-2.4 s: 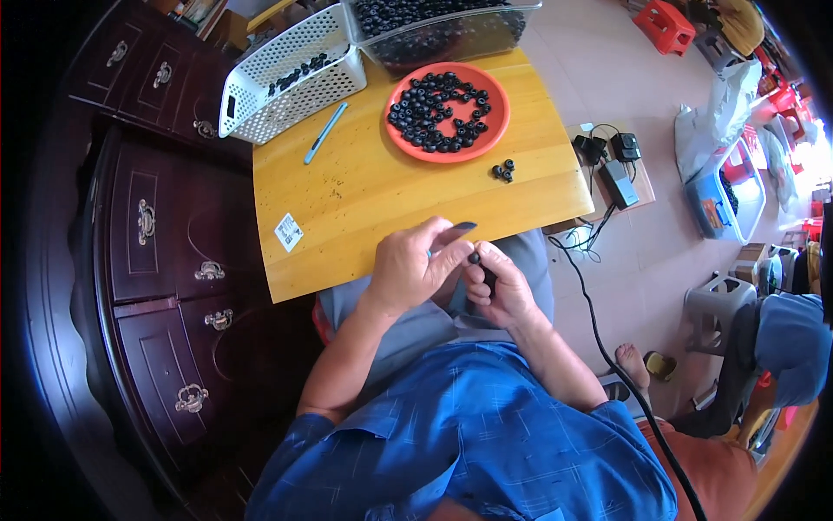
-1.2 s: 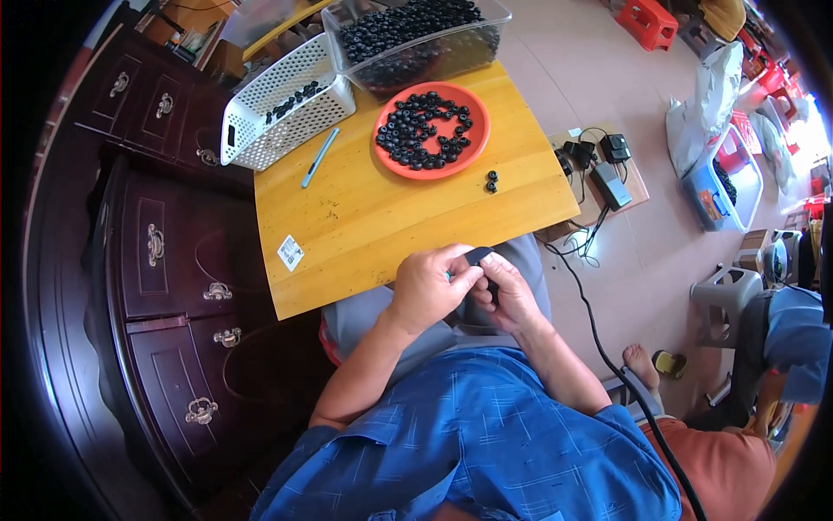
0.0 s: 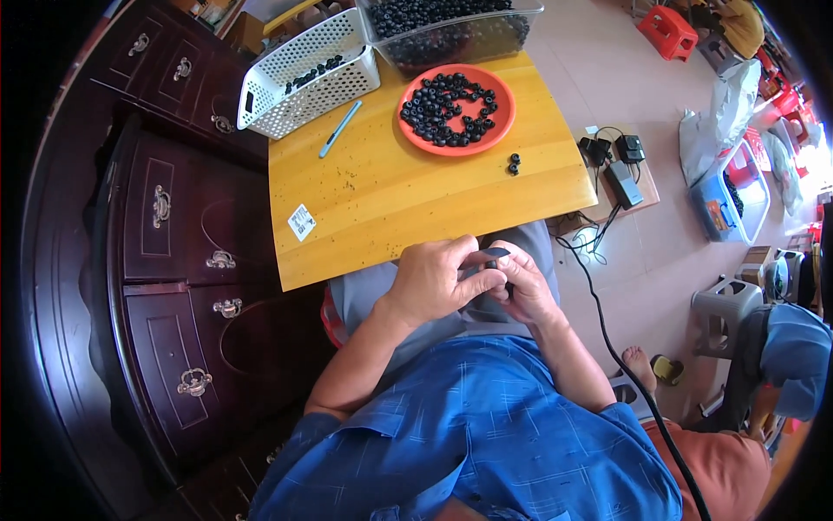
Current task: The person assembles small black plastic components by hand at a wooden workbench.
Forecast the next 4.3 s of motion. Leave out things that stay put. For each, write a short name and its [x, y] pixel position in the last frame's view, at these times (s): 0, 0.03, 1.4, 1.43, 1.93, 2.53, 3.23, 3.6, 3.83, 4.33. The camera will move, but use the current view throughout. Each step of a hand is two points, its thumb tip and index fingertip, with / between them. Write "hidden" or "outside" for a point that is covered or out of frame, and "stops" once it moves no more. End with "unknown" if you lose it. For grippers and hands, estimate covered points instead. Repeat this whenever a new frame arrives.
teal-handled utility knife with dark blade: [476, 258] [476, 258] [495, 173] [499, 170] [495, 179] [496, 238] [478, 271] [478, 257] [484, 259] [486, 261]
handful of small black plastic parts: [508, 287] [507, 286] [532, 266] [533, 265] [527, 262] [518, 281] [511, 283] stops
small black plastic part: [513, 169] [513, 169] hidden hidden hidden [498, 253] [497, 257] [495, 262] hidden hidden
left hand: [504, 280]/[471, 262] [504, 280]/[471, 262] [509, 188]/[496, 174] [511, 182]/[498, 168] [506, 192]/[490, 180] [507, 257]/[483, 251] [490, 267]/[490, 257] [504, 279]/[469, 267] [511, 279]/[474, 266] [511, 277]/[475, 265]
right hand: [505, 257]/[483, 260] [505, 258]/[483, 260] [544, 235]/[522, 252] [544, 234]/[523, 253] [537, 230]/[523, 242] [515, 249]/[500, 250] [509, 252]/[500, 261] stops

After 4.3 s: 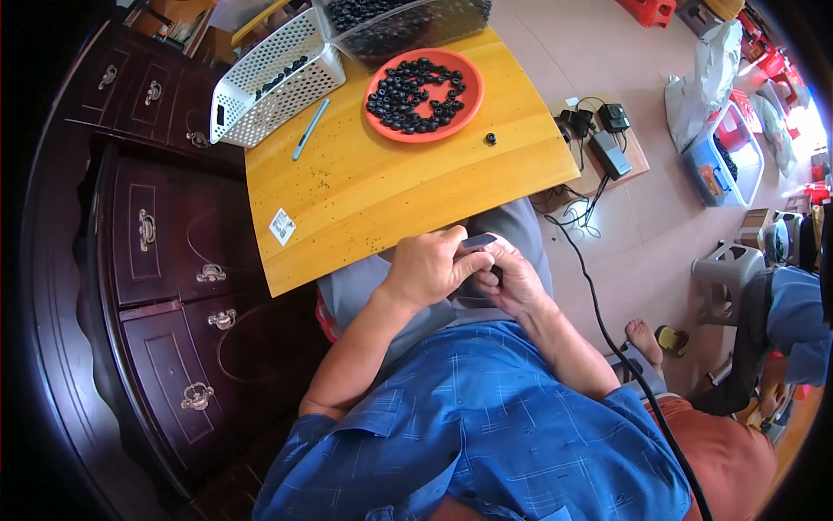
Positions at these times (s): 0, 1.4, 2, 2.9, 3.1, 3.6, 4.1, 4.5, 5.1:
teal-handled utility knife with dark blade: [466, 246] [488, 142] [463, 237] [426, 267] [417, 264] [421, 265] [415, 261] [414, 255] [410, 264]
handful of small black plastic parts: [496, 272] [513, 261] [499, 266] [472, 272] [476, 275] [469, 274] [462, 266] [466, 263] [460, 271]
small black plastic part: [491, 138] hidden hidden [453, 248] [448, 246] [448, 245] [443, 236] [444, 233] hidden
left hand: [494, 261]/[456, 251] [500, 152]/[489, 133] [492, 249]/[468, 243] [455, 255]/[448, 244] [446, 253]/[438, 246] [451, 253]/[443, 241] [444, 247]/[436, 235] [446, 246]/[438, 232] [447, 254]/[436, 248]
right hand: [489, 239]/[477, 248] [511, 233]/[497, 244] [494, 235]/[480, 243] [462, 238]/[459, 261] [463, 242]/[459, 260] [459, 238]/[456, 262] [453, 233]/[447, 250] [454, 228]/[449, 249] [456, 235]/[445, 256]

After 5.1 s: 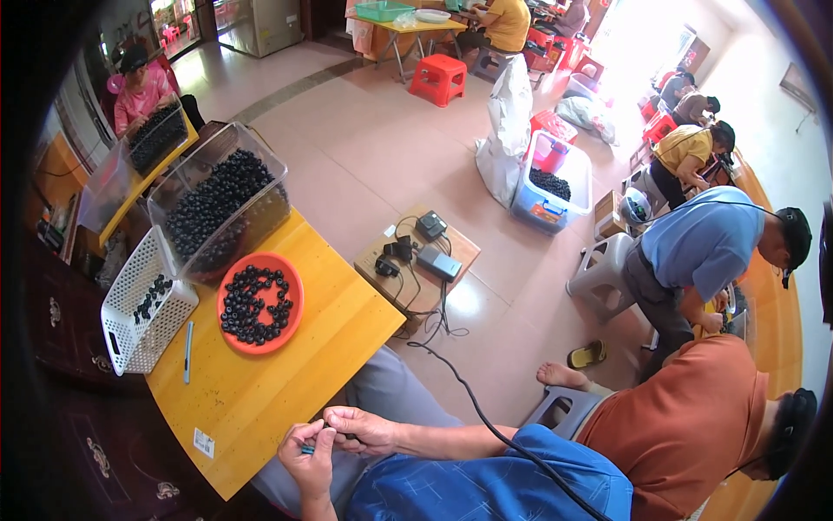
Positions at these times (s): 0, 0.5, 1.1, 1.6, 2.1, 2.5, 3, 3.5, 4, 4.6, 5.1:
teal-handled utility knife with dark blade: [310, 448] [306, 457] [310, 433] [318, 431] [309, 438] [293, 442] [254, 454] [244, 453] stops
handful of small black plastic parts: [349, 436] [346, 441] [347, 431] [350, 434] [346, 428] [339, 438] [293, 435] [167, 325] [160, 284] hidden hidden
small black plastic part: hidden hidden [330, 427] [328, 423] [326, 419] [304, 424] [276, 430] hidden hidden hidden hidden
left hand: [332, 430]/[322, 428] [324, 436]/[314, 433] [336, 437]/[311, 437] [339, 435]/[315, 440] [333, 440]/[313, 445] [312, 434]/[305, 433] [257, 433]/[263, 436] [247, 437]/[252, 437] [260, 438]/[266, 439] [256, 440]/[260, 441] [249, 434]/[255, 435]
right hand: [331, 412]/[332, 430] [325, 420]/[326, 434] [330, 414]/[328, 428] [333, 421]/[331, 429] [328, 408]/[325, 418] [318, 417]/[317, 429] [272, 419]/[279, 435] [151, 299]/[144, 315] [142, 269]/[147, 277] [130, 293]/[130, 301] [259, 320]/[262, 267]

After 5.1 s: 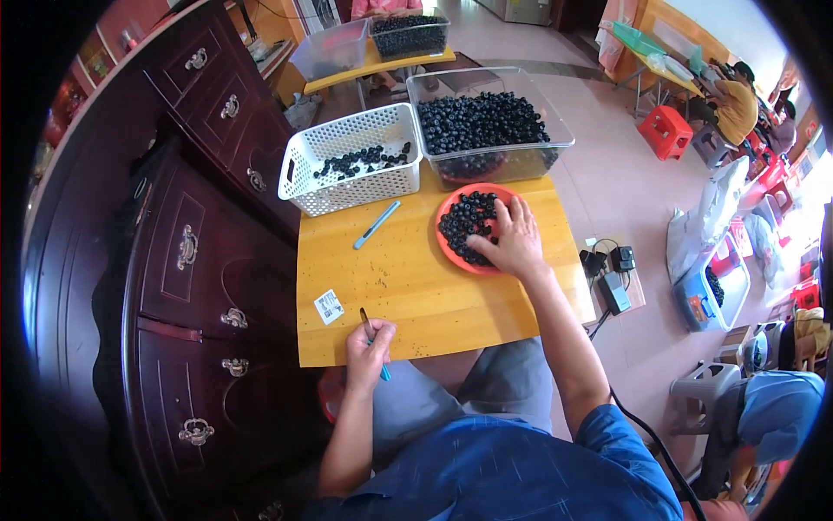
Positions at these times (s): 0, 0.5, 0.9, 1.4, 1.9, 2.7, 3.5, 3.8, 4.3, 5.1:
right hand: [472, 241]/[500, 200] [461, 241]/[484, 198] [441, 230]/[446, 217] [477, 225]/[478, 209] [463, 223]/[479, 194] [447, 224]/[457, 206] [470, 236]/[490, 202] [464, 234]/[484, 204] [465, 220]/[475, 209] [482, 208]/[490, 203]

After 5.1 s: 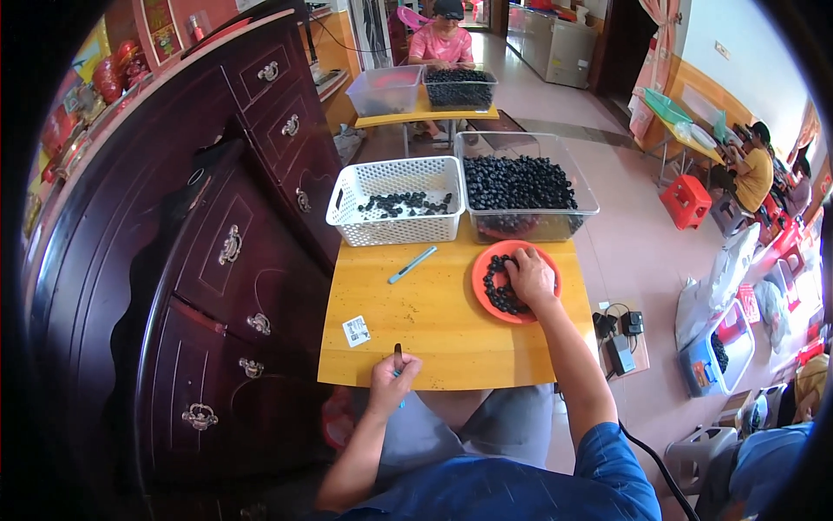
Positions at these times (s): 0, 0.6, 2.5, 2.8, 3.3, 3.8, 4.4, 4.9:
teal-handled utility knife with dark blade: [398, 370] [399, 366] [397, 366] [411, 373] [465, 400] [479, 403] [470, 406] [472, 401]
bunch of small black plastic parts: [521, 267] [525, 262] [481, 333] stops
left hand: [416, 362]/[418, 367] [417, 361]/[418, 366] [417, 361]/[418, 367] [433, 373]/[432, 375] [488, 403]/[485, 393] [491, 403]/[491, 388] [488, 403]/[485, 395] [499, 409]/[479, 399]
right hand: [509, 262]/[516, 259] [517, 257]/[521, 258] [509, 318]/[502, 314] [541, 340]/[527, 346] [515, 378]/[498, 368] [506, 385]/[485, 378] [499, 394]/[489, 394] [501, 395]/[485, 397]

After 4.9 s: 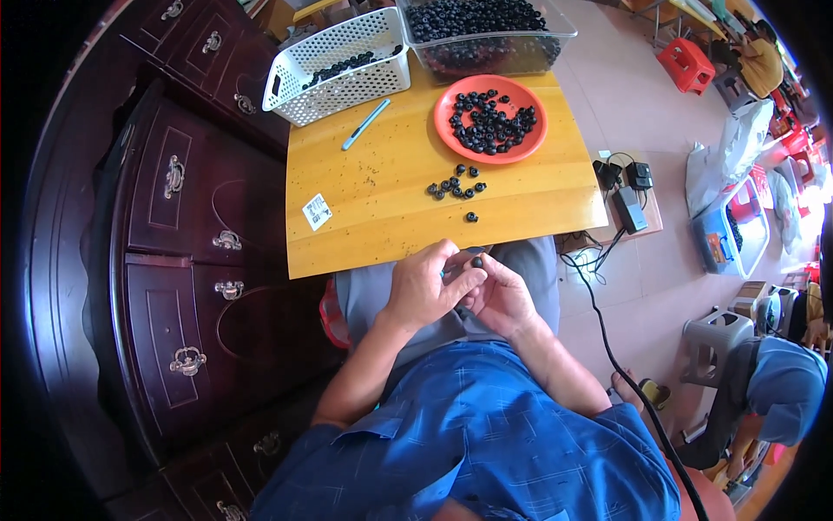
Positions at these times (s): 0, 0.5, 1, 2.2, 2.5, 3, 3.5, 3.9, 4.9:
teal-handled utility knife with dark blade: [452, 267] [456, 266] [462, 263] [475, 273] [474, 279] [470, 267] [476, 278] [456, 226] [475, 269]
small black plastic part: [471, 216] [471, 216] [471, 216] hidden hidden [489, 273] [491, 276] [492, 278] hidden
left hand: [485, 274]/[461, 263] [487, 278]/[457, 269] [487, 272]/[465, 262] [482, 280]/[485, 265] [482, 272]/[484, 264] [502, 290]/[471, 274] [496, 293]/[467, 281] [474, 239]/[462, 220] [476, 275]/[478, 260]
right hand: [489, 256]/[470, 261] [489, 260]/[466, 264] [487, 259]/[479, 265] [493, 263]/[492, 274] [499, 257]/[498, 270] [499, 263]/[478, 269] stops

